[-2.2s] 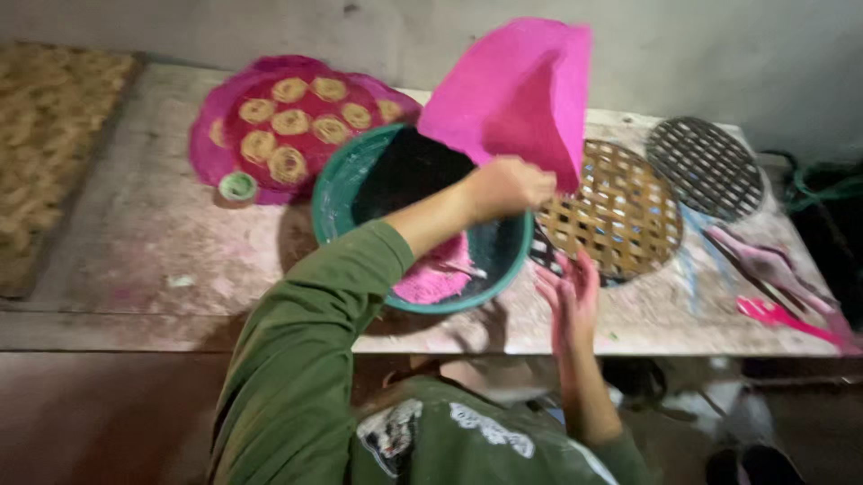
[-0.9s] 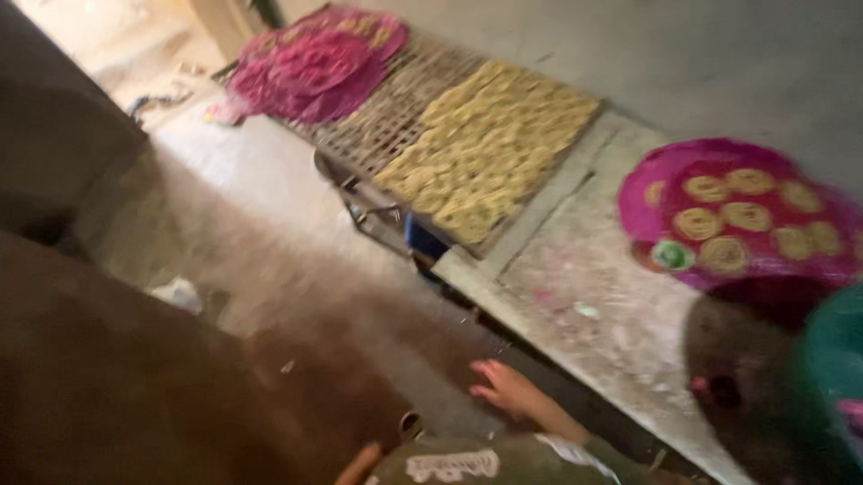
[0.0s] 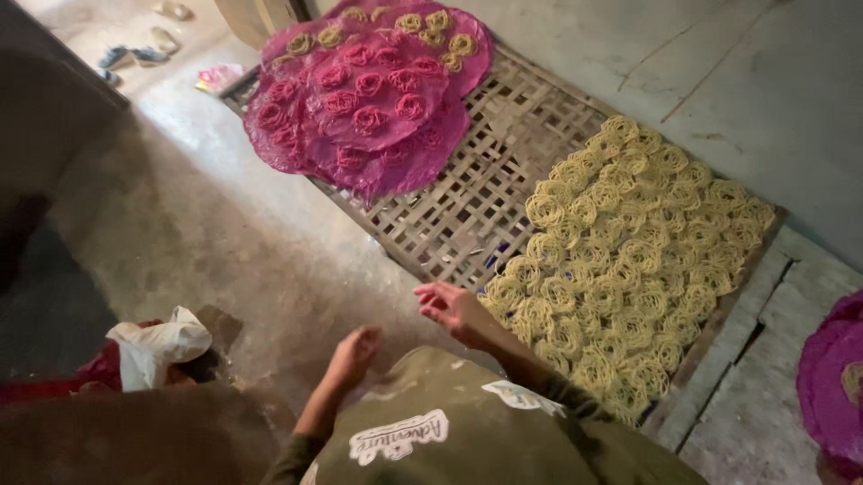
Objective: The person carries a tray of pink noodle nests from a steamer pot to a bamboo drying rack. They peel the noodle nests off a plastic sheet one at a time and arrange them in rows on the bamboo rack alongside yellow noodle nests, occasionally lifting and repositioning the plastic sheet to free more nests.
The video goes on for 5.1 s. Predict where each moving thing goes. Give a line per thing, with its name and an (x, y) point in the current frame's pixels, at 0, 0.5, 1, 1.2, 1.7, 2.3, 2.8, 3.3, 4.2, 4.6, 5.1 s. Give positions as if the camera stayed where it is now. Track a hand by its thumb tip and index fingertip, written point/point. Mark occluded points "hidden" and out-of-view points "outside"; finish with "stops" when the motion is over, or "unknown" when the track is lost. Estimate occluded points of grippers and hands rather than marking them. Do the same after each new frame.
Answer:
pink noodle nest: (409, 106) (409, 106) (416, 120) (450, 183) (505, 239) (502, 231) stops
pink noodle nest: (403, 81) (403, 81) (403, 81) (403, 81) (403, 81) (436, 217) (479, 246) (483, 252) stops
pink noodle nest: (369, 120) (369, 120) (369, 120) (369, 120) (369, 120) (369, 120) (360, 147) (430, 248) (466, 267) stops
pink noodle nest: (340, 102) (340, 102) (340, 102) (340, 102) (340, 102) (340, 102) (340, 102) (340, 102) (369, 176) (427, 245) (425, 231)
left hand: (381, 339)/(382, 324) (393, 109)/(391, 91) (420, 126)/(423, 112) (423, 148)/(426, 135) (396, 100)/(394, 89) (394, 173)/(405, 163) (361, 151)/(366, 145) (368, 150)/(378, 128) (354, 190)/(368, 186) (388, 184)/(402, 170) (389, 146)/(395, 143)
right hand: (426, 314)/(420, 298) (414, 234)/(419, 223) (423, 155)/(423, 158) (457, 179)/(464, 172) (506, 243)/(525, 233) (438, 228)/(443, 218) (492, 262)/(512, 249) (436, 254)/(448, 249) (397, 217)/(393, 208) (443, 289)/(459, 279) (451, 286)/(466, 284)

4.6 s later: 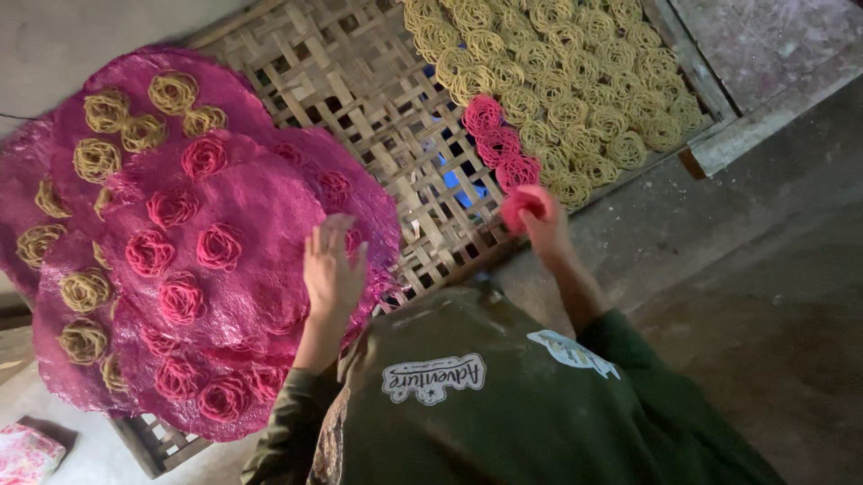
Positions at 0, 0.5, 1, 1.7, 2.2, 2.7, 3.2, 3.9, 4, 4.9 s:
round pink plastic sheet: (222, 242) (215, 243) (289, 197) (301, 223) (236, 205) (337, 163) stops
pink noodle nest: (205, 158) (205, 158) (205, 158) (205, 158) (205, 158) (205, 158) (301, 31) outside outside outside
pink noodle nest: (171, 206) (171, 206) (171, 206) (171, 206) (171, 206) (171, 206) (171, 206) (171, 206) (275, 91) outside
left hand: (365, 243)/(348, 217) (295, 227)/(288, 218) (390, 182)/(382, 151) (182, 247)/(146, 244) (81, 249)/(82, 249) (200, 194)/(173, 170) (286, 152)/(258, 130) (307, 131)/(287, 118) (307, 128)/(285, 118) (349, 161)/(334, 132)
right hand: (519, 211)/(514, 189) (534, 199)/(541, 181) (463, 104)/(459, 90) (267, 139)/(239, 119) (300, 109)/(296, 103) (314, 85)/(307, 67) (358, 99)/(354, 86) outside outside outside

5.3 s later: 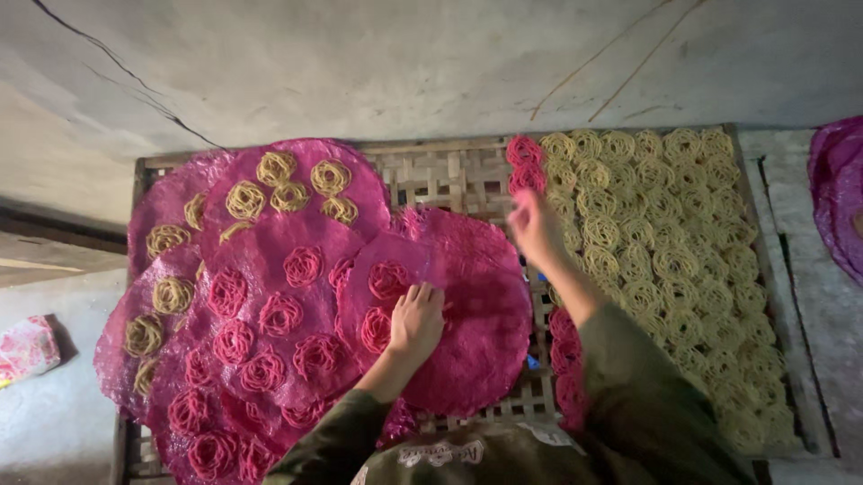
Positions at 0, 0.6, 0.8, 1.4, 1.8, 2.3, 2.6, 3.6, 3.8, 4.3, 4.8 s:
round pink plastic sheet: (434, 313) (434, 313) (434, 313) (434, 313) (429, 267) (397, 277) (407, 276) (386, 284) (395, 279) (396, 290) (408, 290)
pink noodle nest: (434, 310) (518, 226) (530, 203) (561, 209) (564, 200) (520, 206) (526, 212) stops
pink noodle nest: (388, 280) (388, 280) (388, 280) (388, 280) (376, 292) (340, 299) (346, 292) (521, 241) stops
pink noodle nest: (378, 330) (378, 330) (378, 330) (378, 330) (399, 319) (366, 329) (368, 331) (353, 338) (393, 327) (516, 275) (532, 276)
left hand: (439, 312)/(439, 297) (377, 299)/(355, 279) (401, 287)/(379, 270) (405, 282)/(383, 270) (344, 291)/(345, 289) (319, 312)/(312, 302) (334, 298)/(336, 293) (330, 333)/(328, 327) (359, 330)/(365, 315) (330, 333)/(336, 315) (399, 338)/(405, 322)
right hand: (508, 218)/(513, 206) (526, 214)/(514, 208) (533, 194)/(525, 180) (553, 198)/(556, 177) (555, 191)/(561, 170) (520, 200)/(522, 175) (466, 234)/(472, 208) (518, 240)/(534, 215) (412, 313)/(415, 302) (515, 269)/(523, 256) (455, 323)/(463, 299)

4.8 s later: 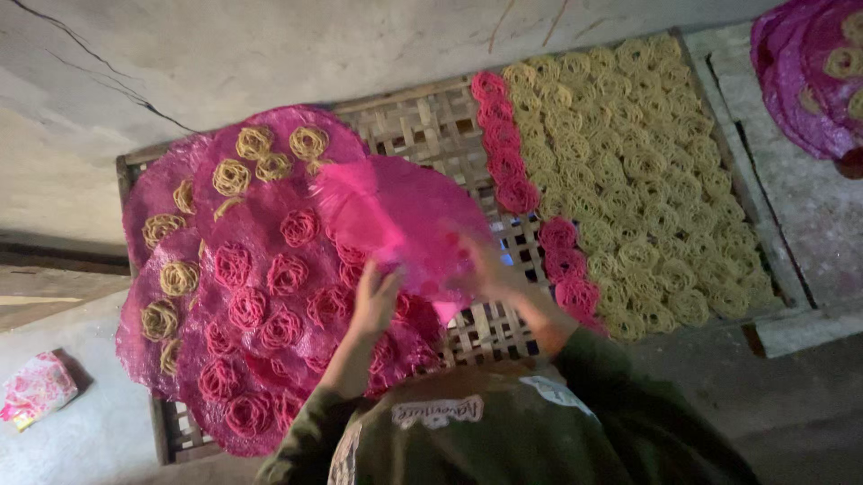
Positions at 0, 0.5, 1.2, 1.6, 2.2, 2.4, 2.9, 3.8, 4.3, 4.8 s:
round pink plastic sheet: (405, 229) (661, 159) (664, 196) stops
pink noodle nest: hidden (334, 265) (451, 262) (520, 228) (526, 234) stops
pink noodle nest: (344, 227) (344, 227) (344, 227) (350, 232) (486, 268) (523, 256) (527, 269) stops
pink noodle nest: hidden (368, 272) (368, 272) (368, 272) (368, 272) (368, 272) (462, 307) (532, 286) hidden hidden
pink noodle nest: (299, 226) (299, 226) (299, 226) (299, 226) (299, 226) (299, 226) (299, 226) (309, 225) (468, 305) (542, 318)
left hand: (404, 268)/(407, 255) (356, 254)/(340, 240) (427, 255)/(419, 243) (357, 238)/(339, 217) (419, 273)/(409, 246) (367, 276)/(355, 253) (446, 317)/(438, 298) (308, 233)/(292, 229) (407, 310)/(403, 280) (286, 284)/(275, 273)
right hand: (454, 243)/(457, 223) (728, 185)/(731, 187) (457, 248)/(449, 237) (520, 217)/(526, 202) (491, 262)/(485, 248) (521, 255)/(528, 235) (481, 294)/(465, 292) (486, 294)/(493, 278) (468, 296)/(465, 282) (539, 313)/(555, 291)

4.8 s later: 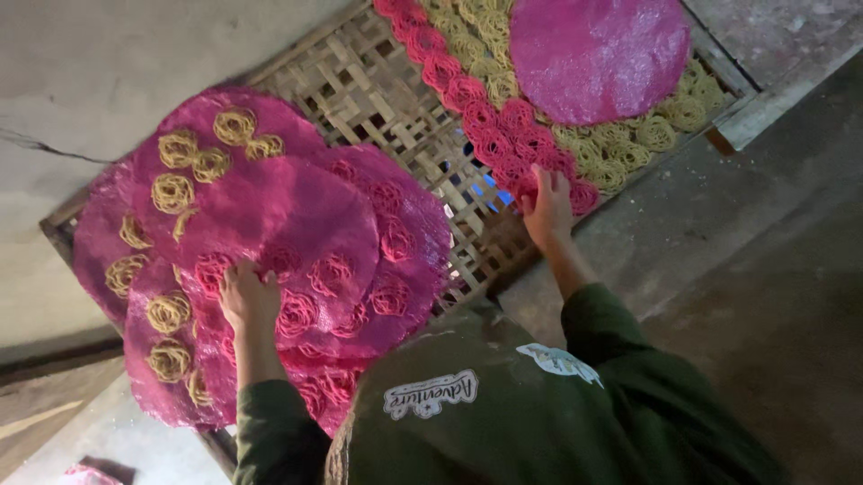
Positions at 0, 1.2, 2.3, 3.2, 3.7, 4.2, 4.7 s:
round pink plastic sheet: (279, 249) (279, 249) (279, 249) (235, 172) (259, 186) stops
pink noodle nest: (212, 273) (212, 273) (355, 35) (368, 14) stops
pink noodle nest: (332, 273) (332, 273) hidden hidden (305, 199) (377, 53) (386, 41)
pink noodle nest: (295, 313) (295, 313) (295, 313) (295, 313) (295, 313) (295, 313) (295, 223)
left hand: (271, 272)/(255, 267) (304, 270)/(275, 260) (306, 189)/(278, 172) (227, 112)/(195, 90) (308, 173)/(295, 176) (296, 225)/(269, 211) (307, 219)/(303, 223)
right hand: (526, 194)/(533, 164) (491, 214)/(491, 196) (339, 29)/(332, 21) (386, 105)/(381, 91) (351, 169)/(344, 164) (367, 45)/(360, 30) (357, 69)/(361, 61)

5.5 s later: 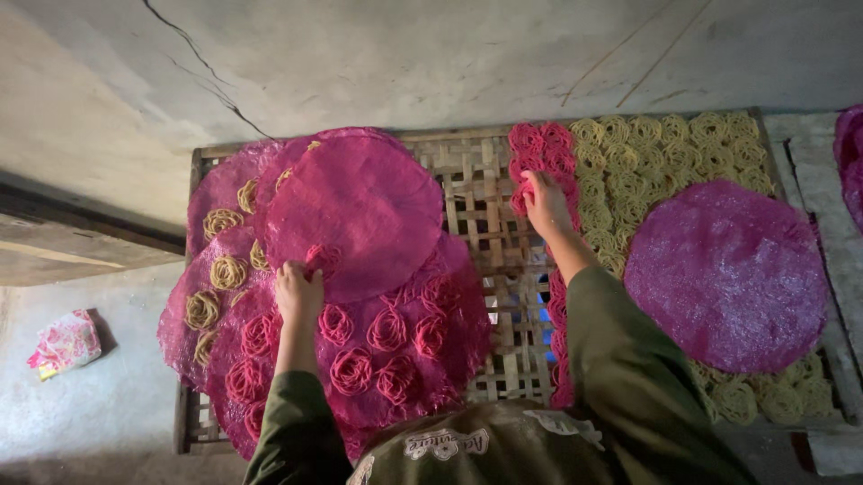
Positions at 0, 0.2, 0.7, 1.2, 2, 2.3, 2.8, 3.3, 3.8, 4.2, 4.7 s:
round pink plastic sheet: (353, 218) (353, 218) (353, 218) (358, 220) (780, 279) (733, 291) stops
pink noodle nest: (320, 261) (323, 258) (513, 232) (534, 223) stops
pink noodle nest: hidden hidden hidden hidden (421, 250) (421, 248) (516, 260) (537, 255) stops
pink noodle nest: (440, 294) (440, 294) (440, 294) (440, 294) (440, 294) (440, 294) (440, 294) (437, 291) (517, 292) (534, 284) (534, 284)
pink noodle nest: (431, 335) (431, 335) (431, 335) (431, 335) (431, 335) (431, 335) (431, 335) (431, 335) (431, 335) (430, 338) (486, 358)
left hand: (319, 267)/(303, 261) (330, 251)/(328, 258) (430, 284)/(422, 263) (392, 272)/(391, 265) (416, 254)/(401, 236) (425, 248)/(417, 237) (457, 300)/(445, 268) (446, 294)/(442, 275) (445, 327)/(435, 293) (427, 339)/(425, 324) (468, 361)/(469, 342)
right hand: (521, 187)/(520, 166) (516, 192)/(517, 174) (510, 230)/(509, 215) (451, 258)/(451, 250) (832, 326)/outside (539, 290)/(538, 275) (511, 251)/(508, 236) (508, 281)/(508, 266) (522, 291)/(519, 281) (542, 288)/(552, 266) (492, 347)/(483, 338)

